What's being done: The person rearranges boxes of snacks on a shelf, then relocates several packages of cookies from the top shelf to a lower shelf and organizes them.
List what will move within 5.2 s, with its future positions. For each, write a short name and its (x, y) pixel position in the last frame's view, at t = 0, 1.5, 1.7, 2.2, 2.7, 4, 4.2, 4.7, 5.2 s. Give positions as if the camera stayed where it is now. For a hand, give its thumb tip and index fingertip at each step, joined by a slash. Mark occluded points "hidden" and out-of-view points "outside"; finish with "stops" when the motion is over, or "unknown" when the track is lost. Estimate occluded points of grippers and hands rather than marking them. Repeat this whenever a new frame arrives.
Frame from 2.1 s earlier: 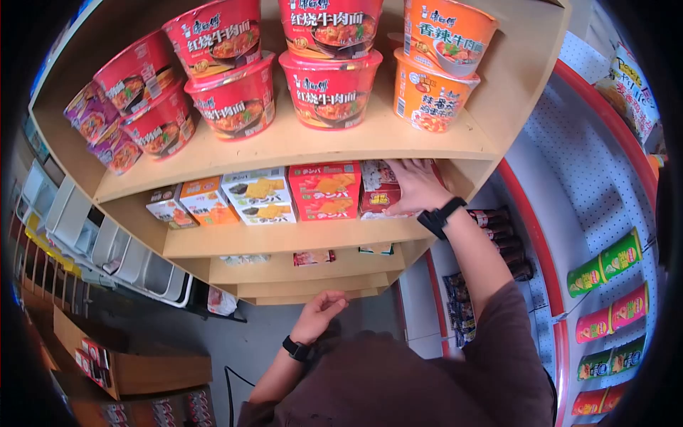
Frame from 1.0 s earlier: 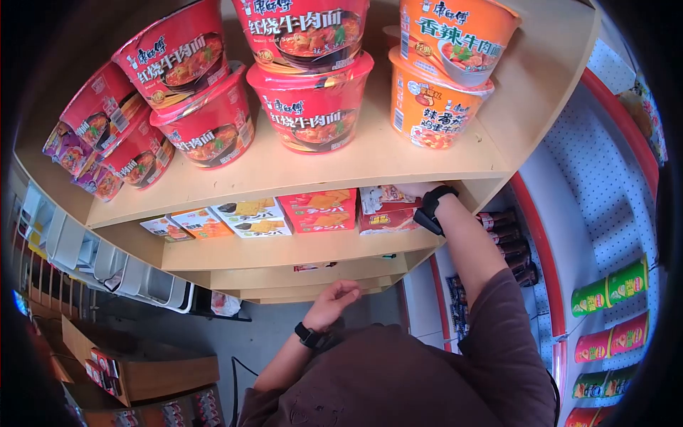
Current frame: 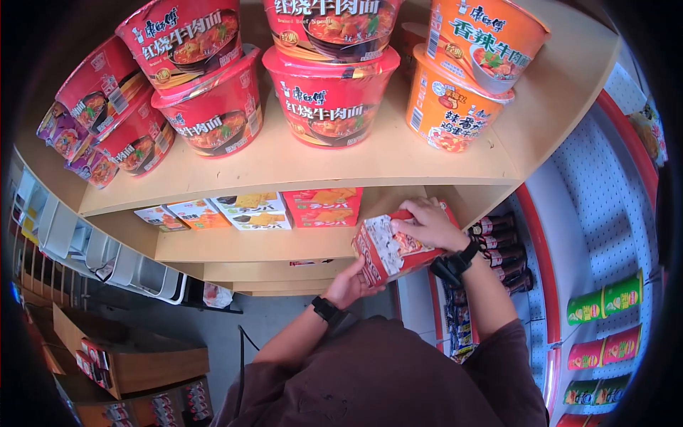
red and white QQ snack box: (403, 241) (330, 255) (330, 255) (330, 255) (327, 255) (281, 258) stops
red cracker box: (322, 207) (323, 208) (332, 207) (380, 202) (386, 203) (384, 207) (387, 206) (406, 203) (419, 200)
left hand: (360, 256)/(380, 262) (277, 277)/(302, 268) (276, 277)/(302, 270) (277, 275)/(303, 268) (273, 276)/(298, 267) (234, 290)/(259, 277) stops
right hand: (394, 227)/(401, 213) (343, 221)/(342, 188) (349, 221)/(348, 190) (395, 217)/(393, 189) (414, 227)/(419, 216) (324, 197)/(329, 188) (329, 196)/(336, 188) (347, 196)/(363, 181) (360, 190)/(376, 174)

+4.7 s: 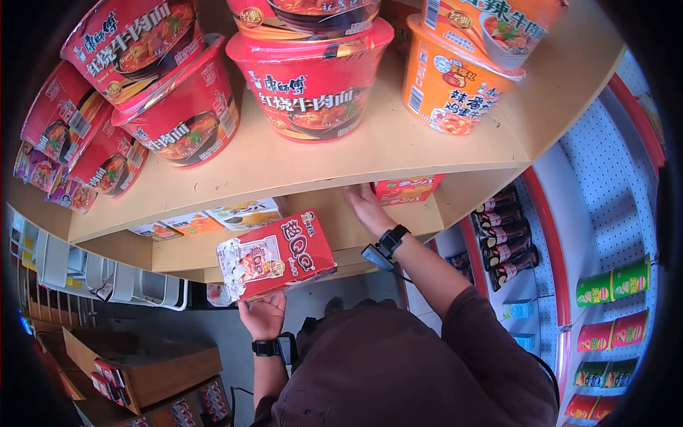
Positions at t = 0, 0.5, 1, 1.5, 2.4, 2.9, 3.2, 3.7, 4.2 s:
red and white QQ snack box: (275, 256) (277, 255) (281, 253) (247, 261) (245, 262) stops
red cracker box: (407, 189) (420, 185) (410, 188) stops
white and yellow cracker box: (246, 212) (246, 212) (246, 212) (246, 209) (278, 205) (315, 198) stops
left hand: (235, 294)/(259, 278) (236, 292)/(260, 277) (235, 294)/(257, 278) (217, 305)/(235, 285) (217, 304)/(232, 285) (217, 302)/(232, 283) (216, 301)/(232, 282) stops
right hand: (342, 185)/(358, 167) (356, 177)/(371, 158) (322, 215)/(319, 207) (279, 215)/(289, 176) (300, 208)/(298, 193) (336, 197)/(336, 179) (342, 198)/(345, 179) (348, 215)/(352, 198) (251, 225)/(256, 197)

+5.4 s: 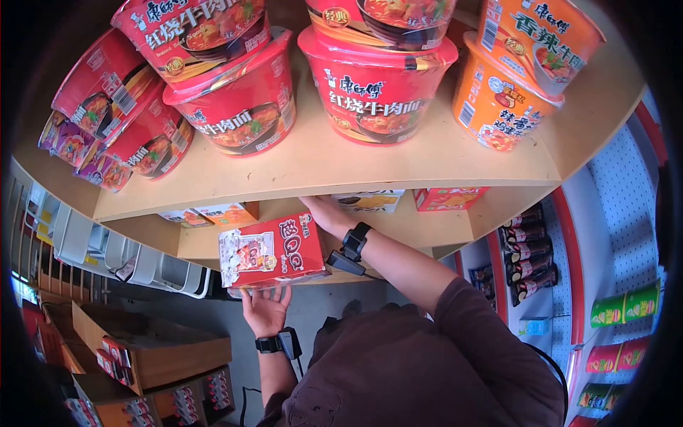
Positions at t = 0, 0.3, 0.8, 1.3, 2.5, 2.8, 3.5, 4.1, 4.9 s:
red and white QQ snack box: (272, 252) (272, 251) (273, 250) (274, 250) (294, 211) (294, 214) (305, 207) (299, 207) (293, 211)
white and yellow cracker box: (369, 201) (371, 200) (390, 198) stops
left hand: (239, 290)/(259, 276) (237, 289)/(259, 274) (238, 288)/(259, 274) (240, 289)/(261, 274) (289, 246)/(285, 240) (316, 238)/(288, 200) (319, 210)/(293, 182) (367, 227)/(348, 195) (383, 194)/(379, 179)
right hand: (297, 188)/(299, 181) (301, 194)/(312, 181) (323, 190)/(330, 174) (317, 250)/(317, 219) (353, 225)/(355, 213) (399, 245)/(406, 226) stops

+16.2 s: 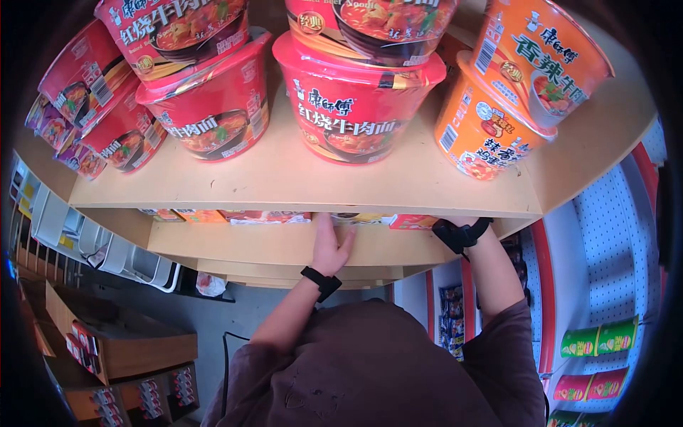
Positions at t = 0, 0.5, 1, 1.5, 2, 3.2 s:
left hand: (353, 228)/(333, 200) (344, 222)/(329, 199) (332, 213)/(331, 201) (337, 229)/(326, 208) (320, 251)/(316, 231) (322, 261)/(325, 248)

